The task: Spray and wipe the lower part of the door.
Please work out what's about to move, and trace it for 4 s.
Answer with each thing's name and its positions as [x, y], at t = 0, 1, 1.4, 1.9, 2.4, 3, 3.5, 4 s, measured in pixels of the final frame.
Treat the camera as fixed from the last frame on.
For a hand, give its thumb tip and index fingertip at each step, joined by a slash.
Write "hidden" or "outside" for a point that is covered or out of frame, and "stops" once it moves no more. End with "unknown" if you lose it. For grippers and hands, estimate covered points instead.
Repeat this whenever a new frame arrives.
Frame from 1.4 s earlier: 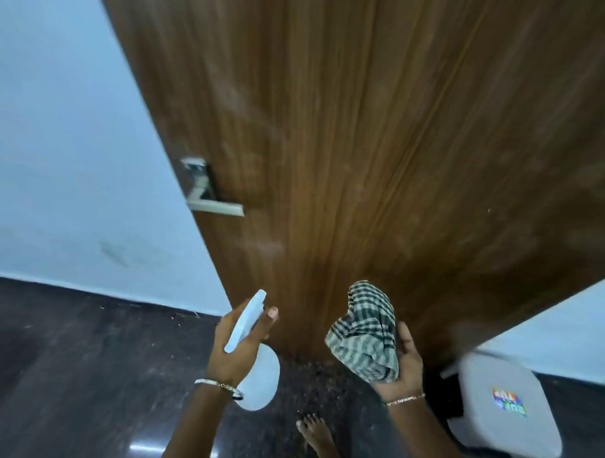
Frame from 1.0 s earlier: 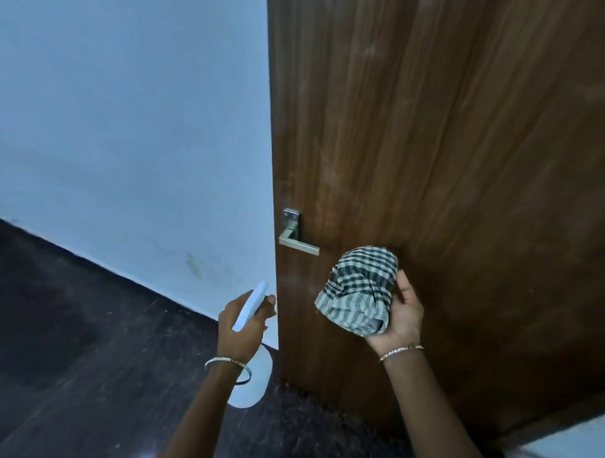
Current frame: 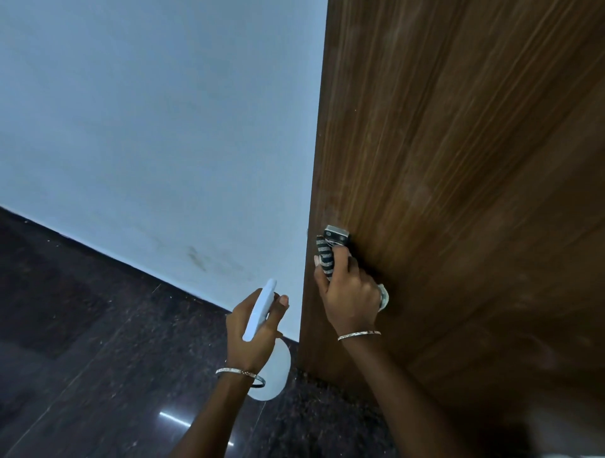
white spray bottle: [268, 349] [269, 330] [273, 329] [266, 330] [268, 331] [269, 329] [257, 337] [259, 320]
checkered cloth: [340, 267] [357, 255] [358, 281] [359, 253] [353, 285] [350, 352] [335, 256] [323, 232]
left hand: [283, 296]/[279, 293] [290, 280]/[283, 276] [292, 281]/[288, 275] [286, 283]/[282, 276] [288, 284]/[282, 277] [289, 279]/[286, 274] [273, 282]/[274, 280] [275, 268]/[276, 269]
right hand: [320, 262]/[340, 249] [361, 255]/[363, 244] [357, 263]/[353, 259] [374, 255]/[365, 246] [354, 269]/[348, 266] [351, 339]/[351, 322] [313, 255]/[319, 247] [324, 240]/[327, 236]

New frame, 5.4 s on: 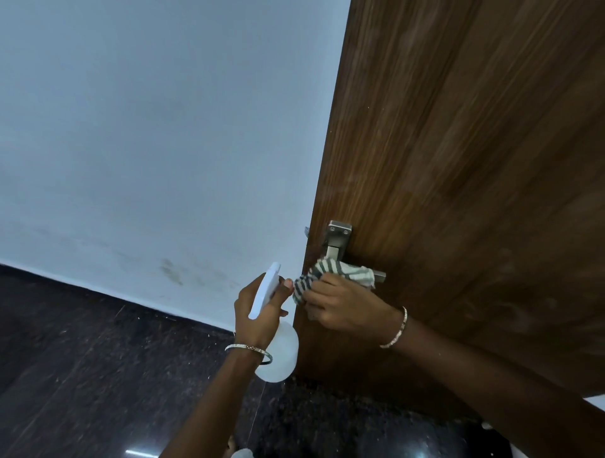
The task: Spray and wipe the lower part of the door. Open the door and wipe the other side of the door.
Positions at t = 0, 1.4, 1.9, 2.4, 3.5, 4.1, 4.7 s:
white spray bottle: [274, 332] [264, 327] [247, 313] [219, 287] [215, 381] outside outside
checkered cloth: [331, 279] [375, 269] [313, 276] [275, 231] [376, 363] outside hidden
brown wooden door: [458, 212] [458, 212] [458, 212] [458, 212] [508, 260] outside hidden
left hand: [289, 279]/[284, 276] [280, 273]/[274, 271] [264, 264]/[262, 264] [234, 243]/[232, 245] [244, 323]/[244, 316] outside outside
right hand: [316, 300]/[312, 299] [374, 252]/[378, 252] [308, 276]/[338, 268] [263, 253]/[282, 220] [358, 319]/[360, 320] outside unknown

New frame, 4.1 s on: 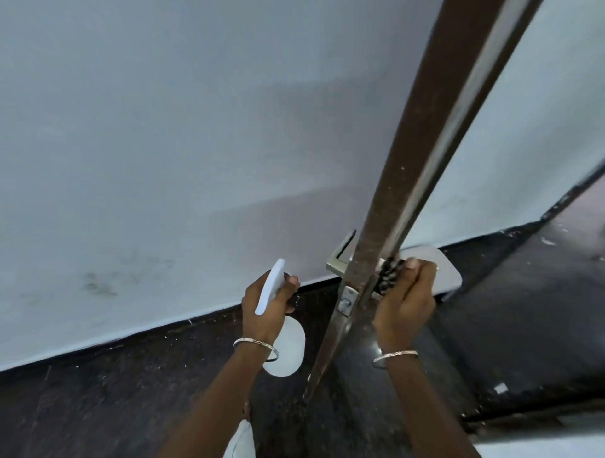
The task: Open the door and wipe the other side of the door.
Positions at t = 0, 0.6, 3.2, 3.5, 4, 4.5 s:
white spray bottle: [280, 328] [327, 300] outside outside outside outside
checkered cloth: [390, 276] [437, 305] hidden hidden outside outside
brown wooden door: [411, 184] [547, 198] outside stops
left hand: [295, 277]/[294, 280] [360, 268]/[361, 266] outside outside outside outside
right hand: [416, 262]/[400, 272] [457, 269]/[475, 268] unknown

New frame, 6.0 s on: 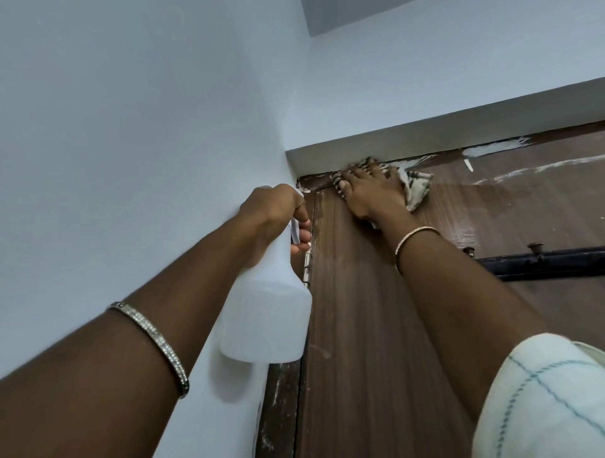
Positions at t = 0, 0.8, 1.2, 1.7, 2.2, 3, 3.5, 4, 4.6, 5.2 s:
white spray bottle: [268, 293] [269, 300] [270, 293] [276, 298] [294, 291] [290, 296] [289, 288] [261, 291] [341, 316] [419, 320]
checkered cloth: [389, 185] [425, 192] [421, 191] [396, 196] [557, 163] [381, 202] [487, 180] [407, 185] [403, 200] [533, 174]
left hand: [303, 222]/[309, 218] [311, 232]/[318, 234] [310, 215]/[318, 218] [313, 222]/[321, 223] [336, 198]/[345, 210] [337, 200]/[340, 210] [331, 188]/[334, 198] [310, 200]/[314, 210] [378, 212]/[385, 223] [429, 213]/[447, 220]
right hand: [344, 181]/[345, 168] [381, 182]/[391, 163] [379, 187]/[380, 167] [357, 194]/[360, 175] [500, 157]/[508, 144] [343, 211]/[339, 194] [439, 170]/[454, 155] [366, 191]/[364, 175] [360, 213]/[356, 196] [480, 179]/[484, 156]

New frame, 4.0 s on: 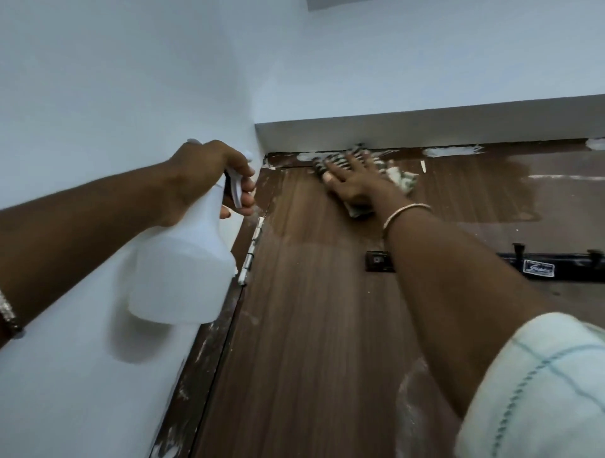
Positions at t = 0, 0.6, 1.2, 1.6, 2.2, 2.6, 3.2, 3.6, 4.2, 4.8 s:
white spray bottle: [189, 253] [260, 283] [329, 295] [441, 300] [540, 321] [566, 325] [583, 322] outside outside outside
checkered cloth: [365, 176] [357, 190] [475, 181] [528, 172] [510, 178] outside outside outside outside outside
left hand: [251, 172]/[252, 182] [311, 192]/[316, 203] [358, 200]/[372, 208] [466, 209]/[480, 217] [564, 210]/[581, 222] [594, 210]/outside outside outside outside outside
right hand: [325, 175]/[328, 161] [313, 196]/[315, 179] [428, 178]/[438, 158] [482, 176]/[478, 153] [480, 182]/[462, 164] [580, 160]/[566, 144] outside/[599, 144] outside outside outside

